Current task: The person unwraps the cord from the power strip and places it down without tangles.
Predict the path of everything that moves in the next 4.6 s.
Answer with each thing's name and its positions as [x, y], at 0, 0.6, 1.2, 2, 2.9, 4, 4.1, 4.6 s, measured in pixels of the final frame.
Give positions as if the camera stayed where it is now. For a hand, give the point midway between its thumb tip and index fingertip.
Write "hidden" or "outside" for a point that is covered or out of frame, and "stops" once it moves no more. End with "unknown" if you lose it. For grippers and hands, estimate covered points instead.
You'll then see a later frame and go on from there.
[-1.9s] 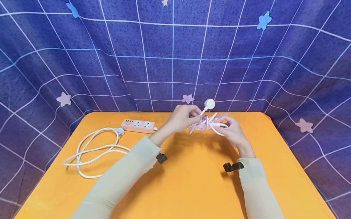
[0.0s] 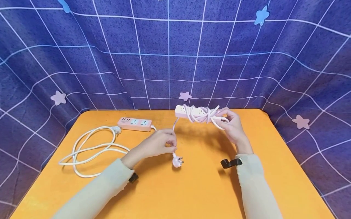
left hand: [172, 148] [168, 146] [166, 125] [169, 121] [162, 100] [163, 117] [162, 120] [161, 134]

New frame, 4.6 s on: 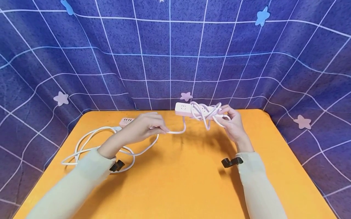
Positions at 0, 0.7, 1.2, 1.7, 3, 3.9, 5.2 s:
left hand: [162, 134] [161, 144] [162, 151] [167, 149] [179, 131] [173, 117] [169, 109]

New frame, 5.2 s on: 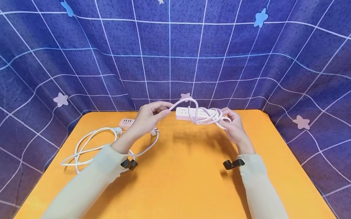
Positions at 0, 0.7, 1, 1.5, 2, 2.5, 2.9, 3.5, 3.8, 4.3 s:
left hand: [169, 109] [168, 129] [167, 146] [163, 158] [163, 167] [172, 145] [183, 139] [185, 143] [181, 140] [175, 132]

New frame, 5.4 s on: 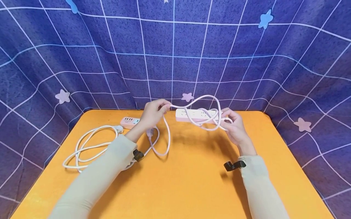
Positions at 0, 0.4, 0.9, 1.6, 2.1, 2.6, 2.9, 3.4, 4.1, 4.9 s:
white and lilac power strip with cord: [198, 116] [198, 116] [200, 113] [201, 111] [202, 109] [202, 109] [202, 109] [202, 109] stops
left hand: [167, 105] [164, 96] [163, 102] [156, 126] [164, 148] [175, 170] [175, 177] [176, 160] [172, 118] [176, 117]

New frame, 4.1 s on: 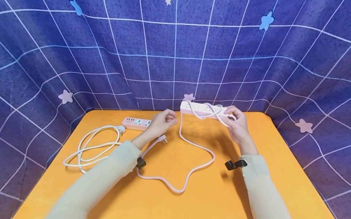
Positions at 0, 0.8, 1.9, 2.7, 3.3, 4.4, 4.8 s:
left hand: [173, 118] [177, 117] [173, 103] [173, 111] [172, 130] [175, 153] [172, 159]

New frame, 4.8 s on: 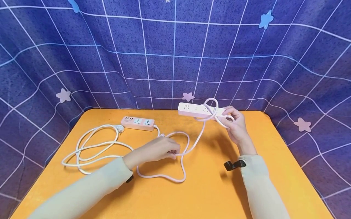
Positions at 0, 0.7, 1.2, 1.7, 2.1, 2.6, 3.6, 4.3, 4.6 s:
left hand: [171, 158] [171, 159] [182, 135] [191, 134] [194, 140] [192, 142] [183, 125] [176, 109] [175, 103]

